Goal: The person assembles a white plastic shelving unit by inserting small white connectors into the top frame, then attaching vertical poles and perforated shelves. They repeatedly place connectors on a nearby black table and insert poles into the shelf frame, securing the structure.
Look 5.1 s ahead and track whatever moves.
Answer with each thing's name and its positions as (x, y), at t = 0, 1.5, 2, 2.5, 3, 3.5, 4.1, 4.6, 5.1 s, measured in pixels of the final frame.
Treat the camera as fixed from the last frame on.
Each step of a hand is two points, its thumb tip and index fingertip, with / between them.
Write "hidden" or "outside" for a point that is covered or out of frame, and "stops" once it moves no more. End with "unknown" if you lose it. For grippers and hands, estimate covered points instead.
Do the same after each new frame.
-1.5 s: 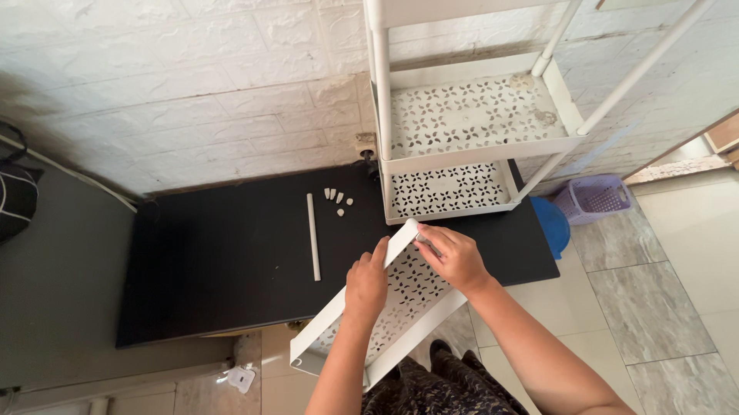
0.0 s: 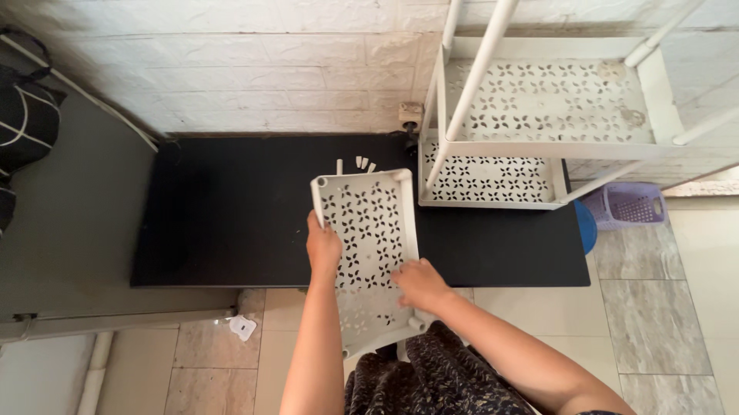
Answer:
white perforated shelf tray: (367, 256) (360, 268) (406, 274) (416, 279) (439, 286) (419, 279) (335, 272) (319, 272) (282, 239)
small white connector plug: hidden hidden hidden (399, 225) (425, 229) (427, 222) (394, 197) (385, 183) (387, 184)
left hand: (326, 225)/(316, 211) (330, 287)/(303, 274) (367, 300)/(337, 249) (393, 279)/(365, 233) (414, 282)/(387, 232) (395, 276)/(364, 232) (288, 299)/(255, 284) (270, 312)/(238, 298) (263, 304)/(233, 303)
right hand: (402, 300)/(400, 283) (374, 205)/(371, 184) (404, 228)/(386, 211) (454, 247)/(451, 209) (433, 247)/(437, 221) (431, 231)/(435, 215) (390, 199)/(395, 193) (382, 193)/(388, 180) (379, 226)/(379, 226)

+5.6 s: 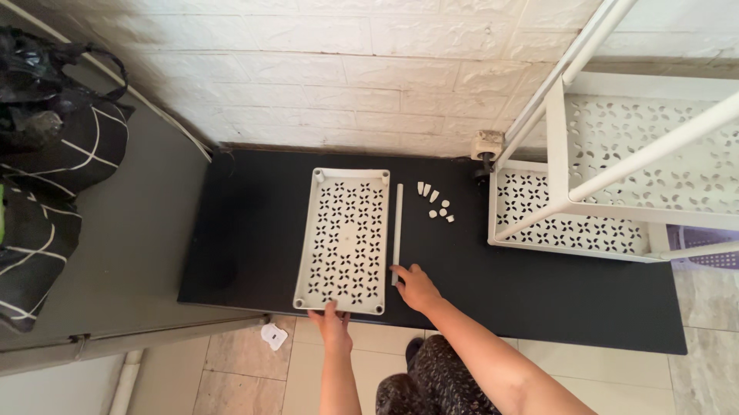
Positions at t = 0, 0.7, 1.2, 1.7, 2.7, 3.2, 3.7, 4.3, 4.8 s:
white perforated shelf tray: (345, 241) (351, 235) (358, 230) stops
white plastic pole: (397, 233) (410, 230) (409, 231) (411, 234) (430, 225) stops
left hand: (337, 300)/(310, 297) (343, 299)/(315, 296) (342, 299)/(321, 305) (370, 320)/(349, 313) (527, 281)/(530, 268) (717, 190)/(709, 158) outside outside (617, 110)/(613, 69)
right hand: (398, 285)/(391, 267) (400, 277)/(400, 266) (400, 279)/(397, 269) (411, 292)/(407, 278) (588, 301)/(584, 281) outside outside outside outside/(727, 28)

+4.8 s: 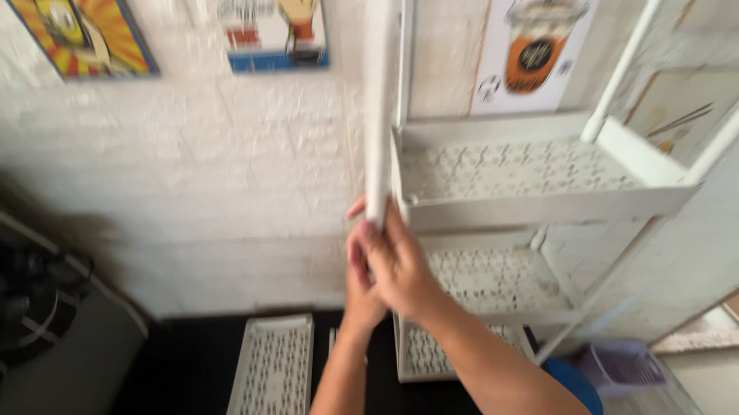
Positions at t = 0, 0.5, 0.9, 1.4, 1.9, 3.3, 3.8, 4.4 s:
white plastic pole: (379, 127) (335, 367) (319, 379) stops
white plastic pole: (716, 148) hidden hidden hidden hidden outside outside outside
left hand: (388, 257)/(382, 234) outside/(325, 409) outside outside (420, 380)/(422, 367) (664, 204)/(643, 186) (674, 198)/(646, 184) (651, 202)/(637, 185)
right hand: (365, 230)/(349, 228) (339, 385)/(338, 391) (313, 402)/(317, 399) (316, 411)/(319, 410) (416, 364)/(417, 358) (693, 99)/(674, 139) (680, 112)/(703, 141) (664, 128)/(683, 140)

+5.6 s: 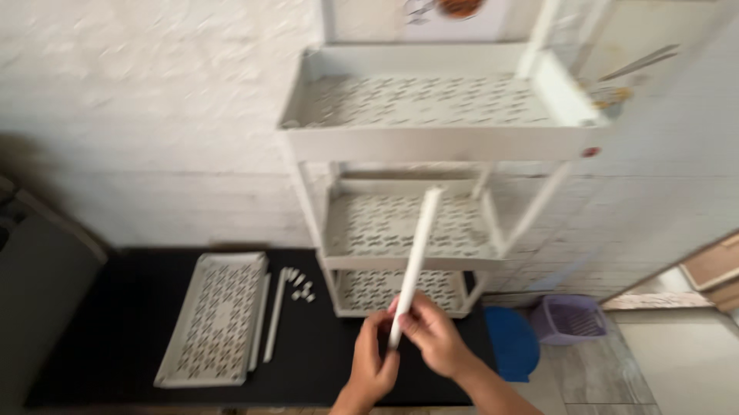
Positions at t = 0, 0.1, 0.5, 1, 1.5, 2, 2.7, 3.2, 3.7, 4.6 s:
white plastic pole: (415, 267) (366, 293) (278, 337) (260, 327) (267, 319) stops
white plastic pole: (543, 23) (543, 23) (543, 23) (543, 23) (543, 23) (543, 23) (543, 23) outside outside outside
left hand: (387, 348)/(390, 315) (366, 368)/(363, 341) (284, 398)/(270, 388) outside/(239, 409) (305, 376)/(309, 370) (417, 332)/(424, 322) (605, 169)/(625, 115) (612, 139)/(563, 106) (595, 152)/(562, 119) (594, 149)/(563, 119)
right hand: (401, 315)/(394, 311) (359, 340)/(357, 336) (278, 369)/(284, 367) (255, 350)/(265, 345) (296, 353)/(299, 352) (438, 307)/(437, 300) (600, 118)/(589, 119) (530, 32)/(531, 23) outside/(522, 31) (519, 23)/(519, 28)

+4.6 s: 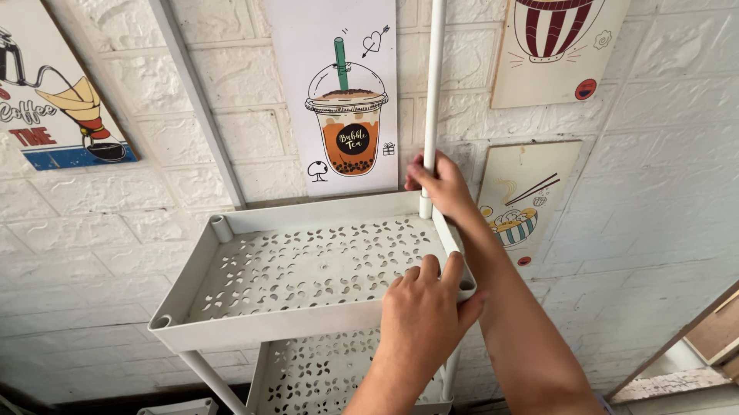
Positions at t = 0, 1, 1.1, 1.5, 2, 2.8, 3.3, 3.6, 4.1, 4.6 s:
white plastic pole: (434, 92) (541, 295) (462, 361) outside outside outside stops
left hand: (484, 297)/(450, 266) outside/(405, 409) outside outside outside outside outside outside/(200, 384) (223, 331)/(200, 318) (227, 334)/(215, 324)
right hand: (414, 163)/(416, 165) (494, 380)/(468, 379) outside outside outside outside outside outside (205, 353)/(176, 319) (215, 344)/(182, 314)

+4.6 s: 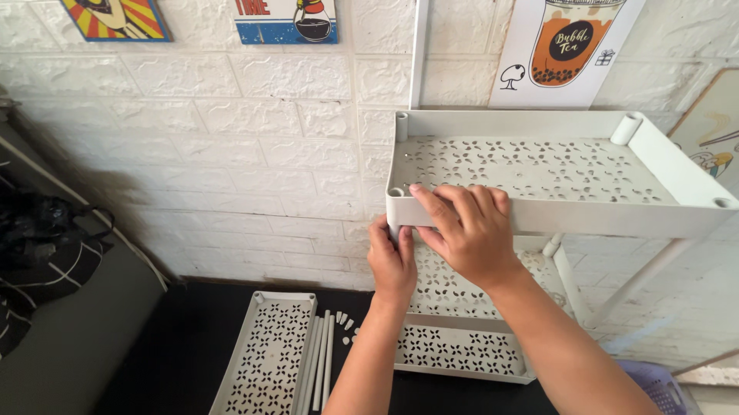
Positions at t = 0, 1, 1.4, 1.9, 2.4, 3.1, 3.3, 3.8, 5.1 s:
white tiered shelving unit: (508, 271) (508, 267) (478, 270) (478, 270) (478, 270) (481, 273) (482, 270) (482, 272) (554, 347)
left hand: (405, 227)/(393, 217) (419, 234)/(398, 232) (497, 285)/(493, 272) (646, 250)/(662, 220) (657, 228)/(662, 194) (665, 231)/(665, 197) (670, 231)/(669, 195) (665, 227)/(677, 193) (568, 339)/(588, 313)
right hand: (419, 227)/(416, 189) (415, 222)/(418, 183) (520, 237)/(549, 209) (661, 244)/outside (654, 238)/(679, 219) (650, 240)/(637, 234) (654, 241)/(645, 232) (656, 244)/(642, 239) (554, 406)/(551, 412)

